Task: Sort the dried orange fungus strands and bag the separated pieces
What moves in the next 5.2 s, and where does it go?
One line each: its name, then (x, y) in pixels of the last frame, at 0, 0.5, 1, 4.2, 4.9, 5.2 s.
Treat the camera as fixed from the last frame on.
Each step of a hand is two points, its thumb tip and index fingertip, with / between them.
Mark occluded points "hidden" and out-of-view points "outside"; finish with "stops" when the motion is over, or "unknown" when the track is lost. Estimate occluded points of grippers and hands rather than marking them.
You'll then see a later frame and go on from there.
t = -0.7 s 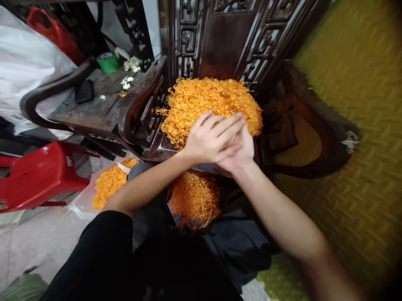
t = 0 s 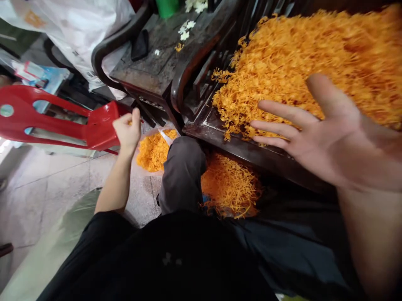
tangled clump of orange fungus strands: hidden hidden hidden hidden (362, 65) (327, 81)

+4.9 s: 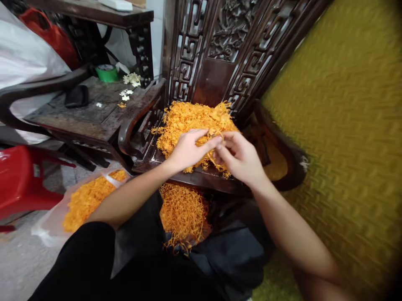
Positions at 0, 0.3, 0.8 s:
tangled clump of orange fungus strands: (215, 136) (209, 139) (217, 148)
left hand: (217, 136)/(214, 140) (206, 139)/(206, 137) (216, 154)/(213, 151)
right hand: (214, 146)/(215, 142) (207, 148)/(211, 138) (223, 130)/(229, 120)

